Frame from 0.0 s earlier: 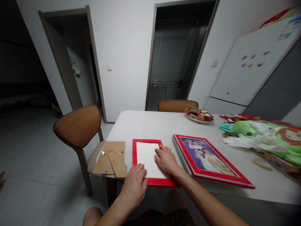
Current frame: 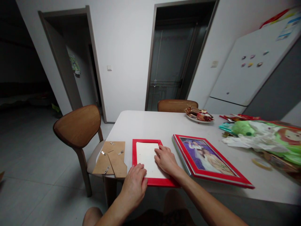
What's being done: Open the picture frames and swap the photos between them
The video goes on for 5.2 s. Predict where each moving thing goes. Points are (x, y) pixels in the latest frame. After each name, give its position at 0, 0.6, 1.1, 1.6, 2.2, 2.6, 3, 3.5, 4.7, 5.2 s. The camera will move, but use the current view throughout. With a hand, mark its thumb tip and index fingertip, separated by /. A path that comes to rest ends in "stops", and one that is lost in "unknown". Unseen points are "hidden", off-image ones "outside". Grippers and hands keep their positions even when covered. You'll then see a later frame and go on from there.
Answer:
red picture frame (red-dress couple): (153, 163) (153, 163) (153, 163) (153, 163) (149, 160) (148, 162) (148, 162) (147, 163) (146, 163) (187, 146)
photo of couple in red dress and dark suit: (151, 160) (151, 160) (151, 160) hidden hidden hidden hidden hidden hidden (176, 144)
brown frame backing board: (111, 158) (111, 157) (147, 159) (151, 161) (148, 158) (147, 160) (147, 161) (144, 159) (146, 162) hidden
left hand: (145, 180)/(149, 173) (102, 175)/(106, 165) (140, 176)/(143, 165) (145, 178)/(147, 169) (145, 183)/(145, 174) (144, 185)/(145, 175) (143, 185)/(143, 176) (142, 186)/(143, 179) (142, 185)/(149, 177) (166, 153)/(151, 140)
right hand: (157, 156)/(155, 152) (117, 171)/(117, 159) (161, 172)/(157, 164) (164, 174)/(160, 165) (149, 179)/(145, 176) (151, 188)/(147, 181) (156, 157)/(156, 158) (141, 158)/(139, 158) (159, 143)/(157, 141) (169, 150)/(165, 146)

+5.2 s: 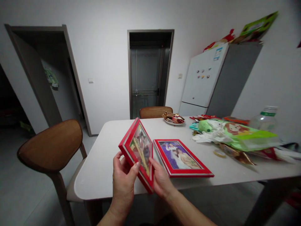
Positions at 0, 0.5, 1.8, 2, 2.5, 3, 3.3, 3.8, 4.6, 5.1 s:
red picture frame (red-dress couple): (139, 154) (181, 152) (127, 135) (126, 137) (126, 137) (126, 137) (126, 137) (128, 149) (136, 184) (134, 170)
photo of couple in red dress and dark suit: (141, 152) (181, 151) (126, 135) (126, 136) (126, 136) (126, 136) (126, 136) (129, 148) hidden hidden
brown frame backing board: hidden hidden hidden hidden hidden hidden hidden hidden (135, 182) (132, 169)
red picture frame with purple wedding photo: (180, 156) (180, 156) (126, 145) (119, 140) stops
light blue picture frame: (159, 159) (159, 159) (128, 150) (126, 150) stops
left hand: (138, 161)/(127, 150) (174, 170)/(166, 159) (119, 147)/(118, 145) (117, 149)/(111, 144) (131, 141)/(118, 124) (112, 132)/(122, 147) (111, 137)/(120, 151) (122, 155)/(122, 154) (151, 210)/(155, 193) (148, 192)/(151, 179)
right hand: (147, 157)/(143, 154) (188, 150)/(187, 152) (140, 137)/(140, 134) (141, 140)/(144, 131) (131, 144)/(132, 122) (134, 129)/(133, 145) (127, 136)/(128, 149) (130, 165)/(128, 158) (147, 171)/(142, 165) (146, 163)/(143, 157)

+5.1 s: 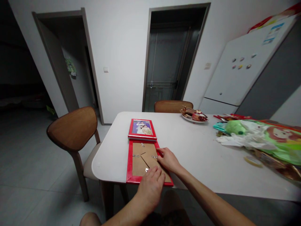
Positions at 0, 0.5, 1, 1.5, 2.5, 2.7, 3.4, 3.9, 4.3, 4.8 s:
red picture frame (red-dress couple): (147, 161) (148, 166) (146, 164) (148, 166) (150, 166) (150, 165) (152, 168) stops
brown frame backing board: (145, 159) (146, 166) (144, 165) (145, 164) (146, 164) (146, 164) (145, 162) (130, 154) (111, 162) (107, 162)
left hand: (162, 185)/(166, 173) (143, 197)/(138, 188) (140, 194)/(138, 182) (141, 196)/(139, 187) (140, 194)/(138, 185) (139, 194)/(138, 185) (140, 181)/(136, 160) (120, 157)/(120, 155) (103, 161)/(103, 161) (160, 186)/(157, 164)
right hand: (159, 156)/(156, 150) (159, 160)/(155, 159) (155, 157)/(152, 154) (137, 155)/(138, 157) (149, 176)/(144, 179) (151, 180)/(145, 180) (152, 166)/(147, 156) (155, 155)/(154, 147) (166, 163)/(164, 153) (166, 161)/(167, 147)

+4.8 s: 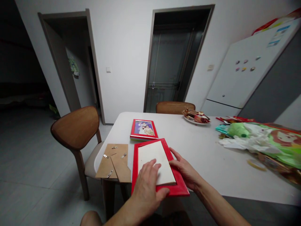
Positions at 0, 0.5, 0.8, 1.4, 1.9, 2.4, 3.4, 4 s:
photo of couple in red dress and dark suit: (155, 163) (133, 159) (132, 164) (134, 165) (134, 153) (157, 164) (155, 165) (152, 164)
left hand: (162, 186)/(159, 164) (127, 165)/(122, 152) (122, 175)/(118, 164) (126, 186)/(130, 169) (126, 170)/(132, 157) (144, 167)/(139, 155) (150, 185)/(156, 176) (151, 195)/(155, 178)
right hand: (169, 161)/(169, 148) (170, 160)/(171, 149) (172, 162)/(170, 153) (162, 162)/(160, 155) (141, 153)/(142, 144) (165, 159)/(162, 149) (161, 155)/(161, 149) (161, 176)/(157, 164)

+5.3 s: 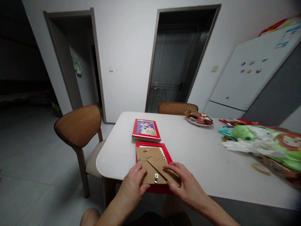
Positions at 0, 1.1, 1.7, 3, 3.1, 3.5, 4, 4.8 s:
red picture frame (red-dress couple): (156, 166) (156, 164) (154, 165) (156, 170) (155, 171) (156, 171) (173, 159) (196, 157)
photo of couple in red dress and dark suit: (160, 151) hidden hidden hidden hidden hidden hidden (196, 157)
brown frame backing board: (154, 165) (155, 163) (153, 162) (154, 170) (153, 170) (155, 169) (171, 157) hidden
left hand: (145, 183)/(147, 172) (151, 190)/(150, 179) (148, 191)/(148, 180) (148, 200)/(149, 183) (148, 200)/(148, 181) (153, 201)/(157, 187) (171, 184)/(164, 174) (181, 176)/(181, 162)
right hand: (170, 181)/(162, 168) (164, 161)/(162, 163) (157, 192)/(150, 180) (148, 148)/(148, 150) (148, 148)/(149, 150) (160, 147)/(157, 148) (162, 162)/(156, 165) (204, 155)/(204, 153)

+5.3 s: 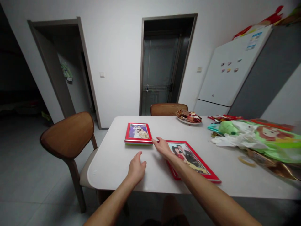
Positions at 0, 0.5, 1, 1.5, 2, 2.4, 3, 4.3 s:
red picture frame with purple wedding photo: (138, 132) (139, 133) (146, 138) (139, 164) (145, 178) (145, 177) (142, 175) (143, 174)
left hand: (144, 162)/(143, 152) (140, 156)/(139, 146) (144, 156)/(144, 139) (134, 163)/(125, 152) (129, 193)/(122, 176) (139, 208)/(135, 179) (138, 215)/(135, 198) (136, 214)/(133, 199)
right hand: (153, 140)/(156, 139) (148, 137)/(149, 140) (160, 141)/(161, 144) (144, 161)/(143, 150) (146, 182)/(136, 171) (143, 158)/(140, 158) (132, 167)/(132, 165) (150, 187)/(143, 187)

